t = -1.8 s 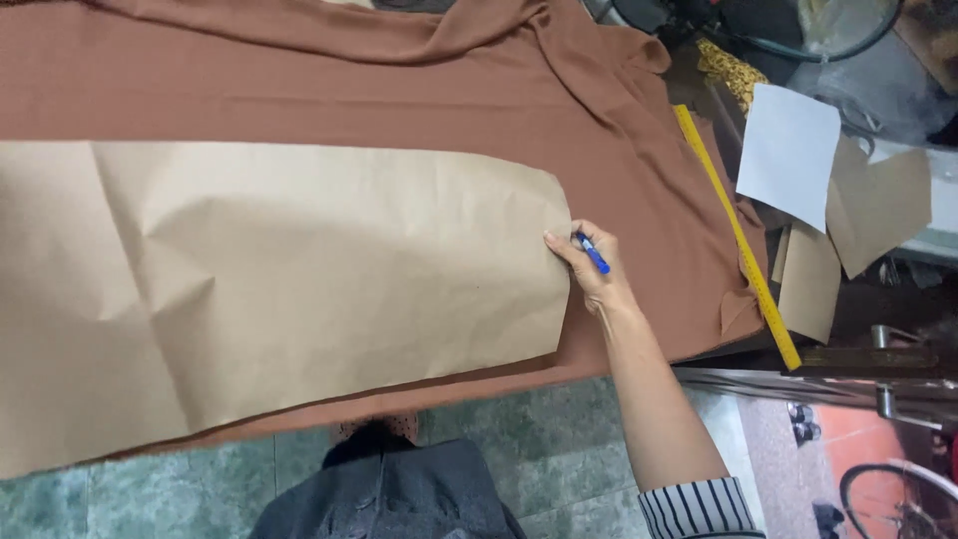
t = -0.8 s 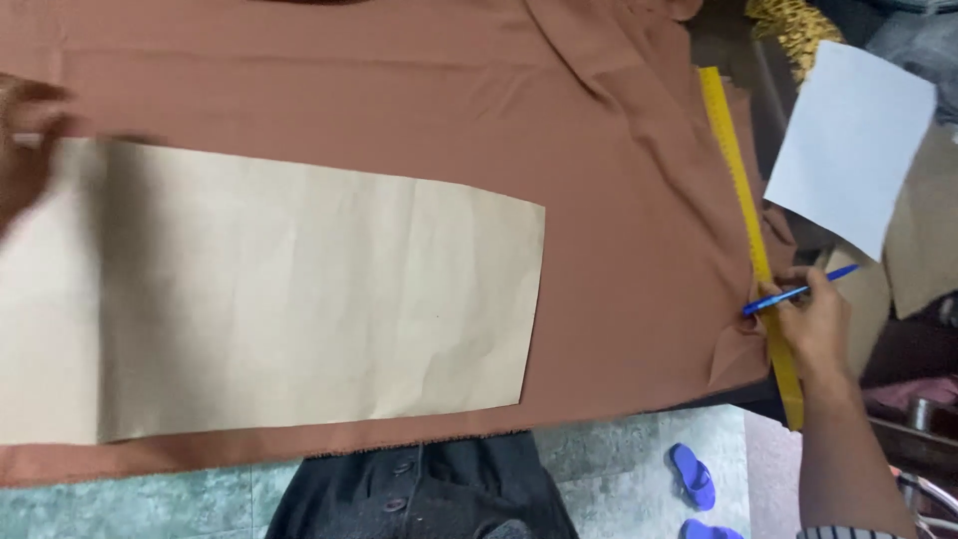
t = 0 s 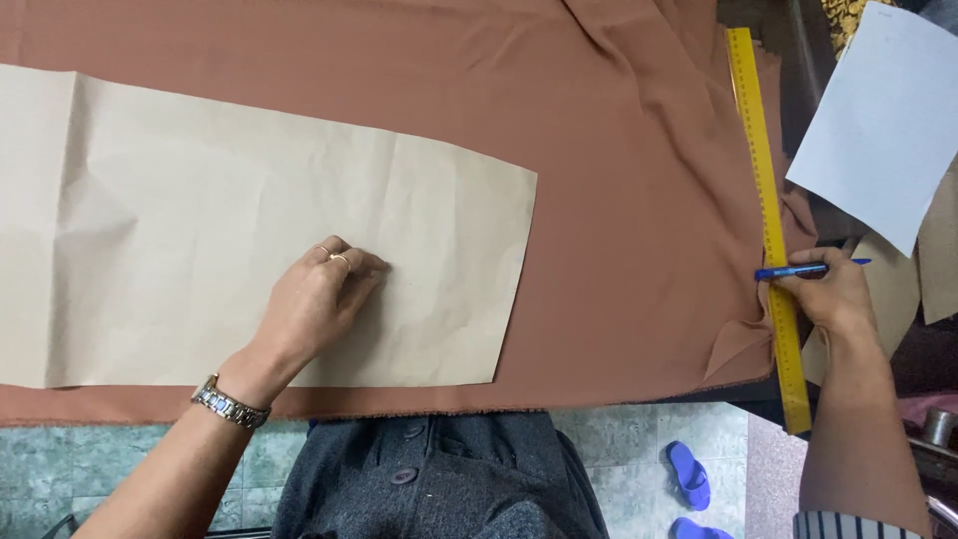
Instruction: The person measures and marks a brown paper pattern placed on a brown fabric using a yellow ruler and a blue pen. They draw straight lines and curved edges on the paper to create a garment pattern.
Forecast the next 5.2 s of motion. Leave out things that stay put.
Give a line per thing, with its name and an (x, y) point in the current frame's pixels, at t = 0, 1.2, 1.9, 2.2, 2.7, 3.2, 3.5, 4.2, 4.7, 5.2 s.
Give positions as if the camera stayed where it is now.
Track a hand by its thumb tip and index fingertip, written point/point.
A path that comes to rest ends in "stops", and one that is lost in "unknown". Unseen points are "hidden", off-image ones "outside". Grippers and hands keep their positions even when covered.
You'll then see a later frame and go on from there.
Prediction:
yellow ruler: (771, 225) (846, 162) (624, 156) (520, 279) (419, 319) (429, 311) (424, 309) (352, 156) (406, 198) (408, 197)
blue pen: (808, 269) (898, 239) (683, 194) (802, 250) (693, 340) (693, 334) (697, 335) (571, 260) (480, 308) (469, 308)
left hand: (372, 276)/(381, 271) (379, 272)/(385, 265) (508, 319)/(517, 309) (314, 374)/(342, 365) (179, 307)/(145, 295) (181, 290)/(169, 290) (148, 277)/(138, 289) (332, 227)/(334, 235) (388, 278)/(385, 275) (393, 279)/(386, 275)
right hand: (771, 276)/(791, 261) (870, 239)/(873, 231) (655, 146)/(649, 137) (764, 188)/(771, 172) (651, 318)/(683, 308) (662, 318)/(678, 308) (664, 319)/(678, 315) (547, 239)/(518, 221) (451, 296)/(442, 288) (443, 297)/(431, 288)

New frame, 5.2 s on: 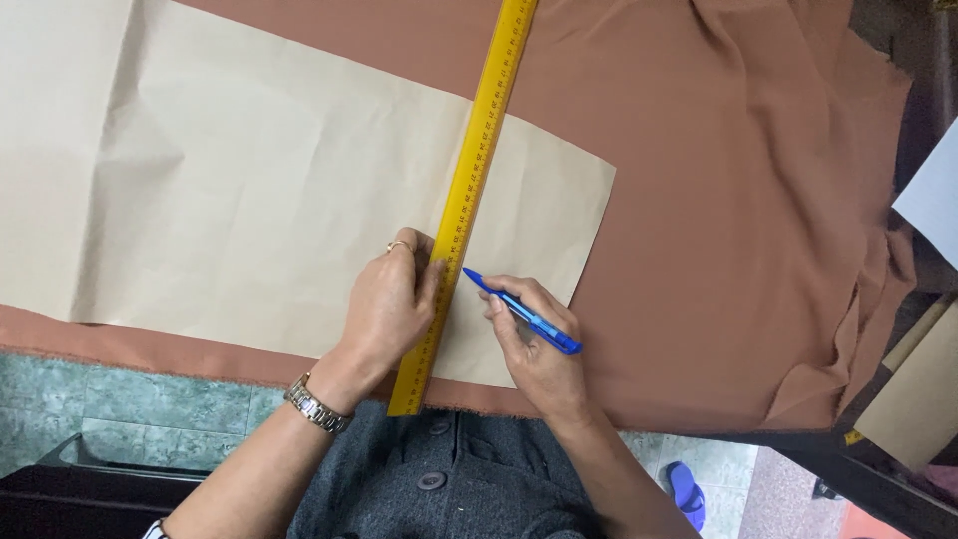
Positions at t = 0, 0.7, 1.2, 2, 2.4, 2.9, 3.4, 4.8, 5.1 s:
yellow ruler: (470, 177) (471, 175) (253, 155) (432, 302) (478, 299) stops
blue pen: (521, 310) (525, 312) (558, 348) (748, 365) (778, 365) (770, 365) stops
left hand: (438, 264)/(430, 257) (438, 262)/(431, 258) (354, 253)/(339, 246) (184, 256)/(141, 248) (230, 249)/(214, 251) (240, 247)/(218, 245) stops
right hand: (494, 294)/(483, 282) (492, 302)/(479, 293) (503, 366)/(511, 324) (692, 352)/(721, 342) (734, 346)/(753, 337) (731, 349)/(746, 338) stops

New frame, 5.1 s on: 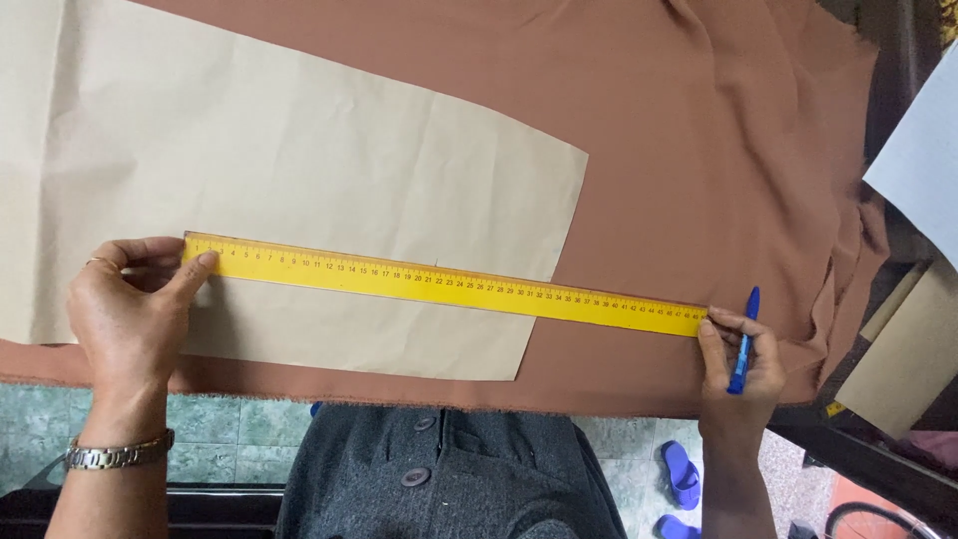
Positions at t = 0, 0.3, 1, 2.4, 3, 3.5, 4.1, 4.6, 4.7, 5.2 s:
blue pen: (745, 340) (746, 340) (710, 312) (610, 270) (760, 305) (738, 351) (746, 355) (746, 362) stops
left hand: (211, 255)/(178, 253) (212, 253)/(177, 254) (288, 297)/(302, 276) (463, 342)/(483, 298) (381, 303)/(390, 276) (216, 255)/(168, 254) (209, 244)/(173, 261) (215, 234)/(187, 255) stops
right hand: (707, 327)/(718, 318) (708, 327)/(718, 319) (687, 302)/(680, 277) (576, 269)/(564, 271) (743, 279)/(717, 304) (728, 320)/(704, 319) (729, 327)/(707, 329) stops

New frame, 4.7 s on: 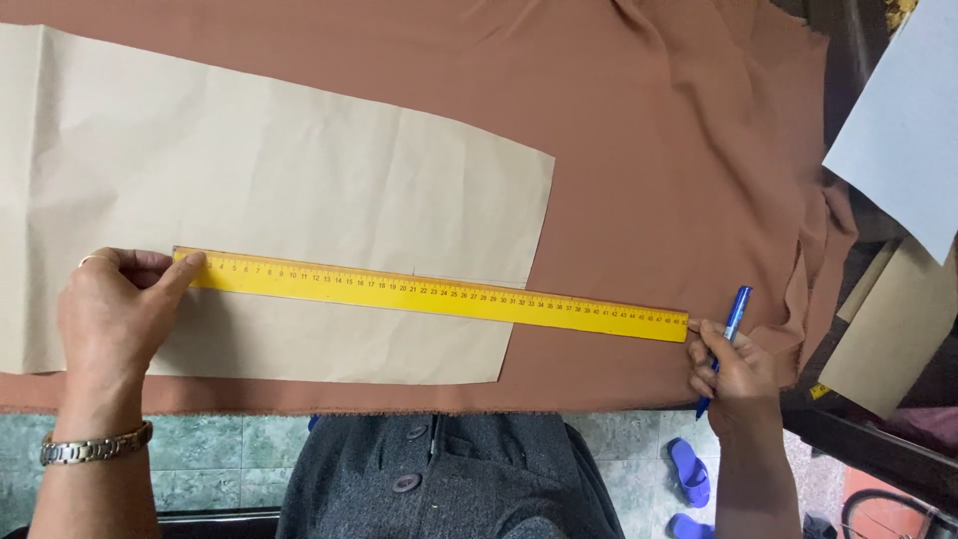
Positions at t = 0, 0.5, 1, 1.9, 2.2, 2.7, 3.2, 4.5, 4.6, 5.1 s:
blue pen: (724, 349) (720, 349) (720, 349) (720, 347) (721, 348) (720, 348) (721, 347) (503, 253) (490, 252) (483, 245)
left hand: (198, 256)/(171, 278) (199, 255)/(168, 276) (198, 254)/(168, 275) (197, 255)/(169, 274) (197, 254)/(167, 275) (199, 256)/(167, 275) (199, 255)/(166, 276) (443, 344)/(466, 298) (449, 343)/(472, 301) (452, 341)/(481, 299)
right hand: (704, 322)/(688, 326) (703, 321)/(686, 323) (701, 321)/(687, 323) (704, 321)/(686, 321) (702, 321)/(686, 320) (703, 322)/(686, 321) (703, 322)/(688, 322) (477, 259)/(472, 253) (463, 258)/(461, 254) (458, 249)/(459, 257)

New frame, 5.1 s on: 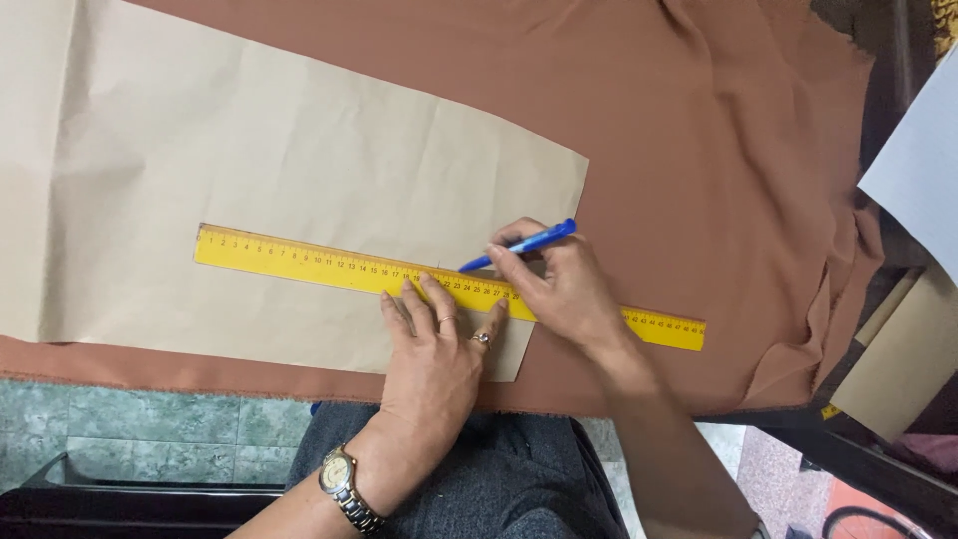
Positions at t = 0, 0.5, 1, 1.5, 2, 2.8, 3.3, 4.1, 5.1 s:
blue pen: (518, 247) (607, 262) (741, 292) (744, 352) (761, 346) (757, 333) (755, 333) (771, 332) (581, 229)
left hand: (473, 340)/(505, 299) (474, 340)/(507, 300) (445, 338)/(437, 287) (220, 253)/(177, 255) (212, 251)/(185, 272) (221, 256)/(192, 285) (223, 256)/(193, 283) (223, 257)/(192, 285) (422, 306)/(440, 284)
right hand: (493, 250)/(491, 257) (577, 261)/(571, 277) (719, 276)/(696, 297) (730, 320)/(707, 327) (742, 313)/(718, 319) (742, 303)/(716, 309) (740, 303)/(715, 308) (756, 298)/(731, 304) (569, 225)/(552, 224)

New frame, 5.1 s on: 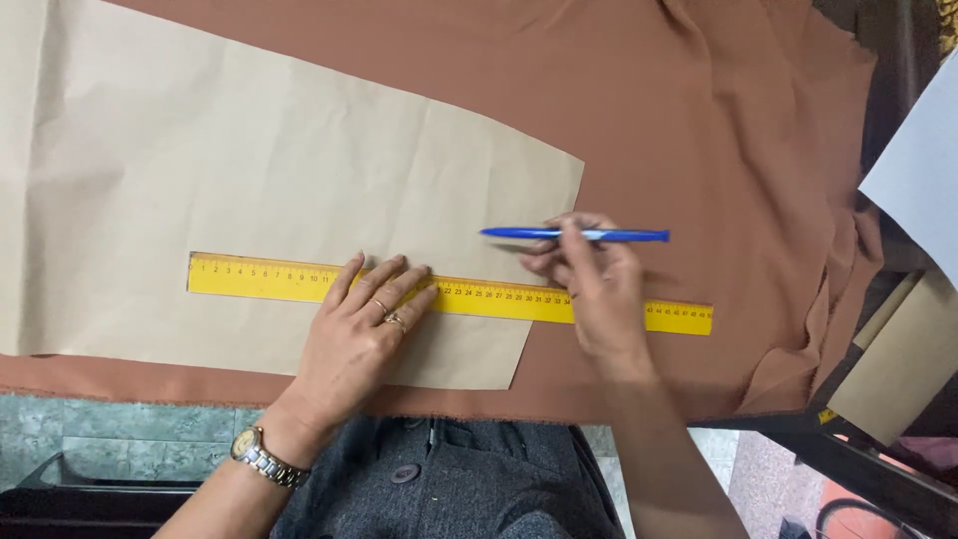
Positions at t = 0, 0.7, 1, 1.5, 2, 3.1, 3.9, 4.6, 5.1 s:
yellow ruler: (454, 296) (453, 295) (453, 295) (453, 294) (453, 295) (452, 296) (447, 294) (435, 300) (434, 298)
blue pen: (576, 234) (587, 240) (586, 239) (586, 239) (584, 240) (585, 269) (649, 271) (680, 301) (669, 300)
left hand: (414, 310)/(433, 289) (421, 307)/(429, 297) (420, 307)/(428, 298) (417, 305)/(430, 294) (450, 342)/(463, 294) (489, 336)/(522, 297) (488, 335)/(523, 292) (366, 300)/(366, 273) (364, 303)/(366, 267)
right hand: (563, 230)/(547, 227) (590, 231)/(571, 228) (590, 231)/(571, 230) (588, 232)/(569, 230) (584, 232)/(571, 233) (553, 270)/(548, 276) (618, 268)/(613, 274) (662, 301)/(635, 283) (637, 306)/(620, 290)

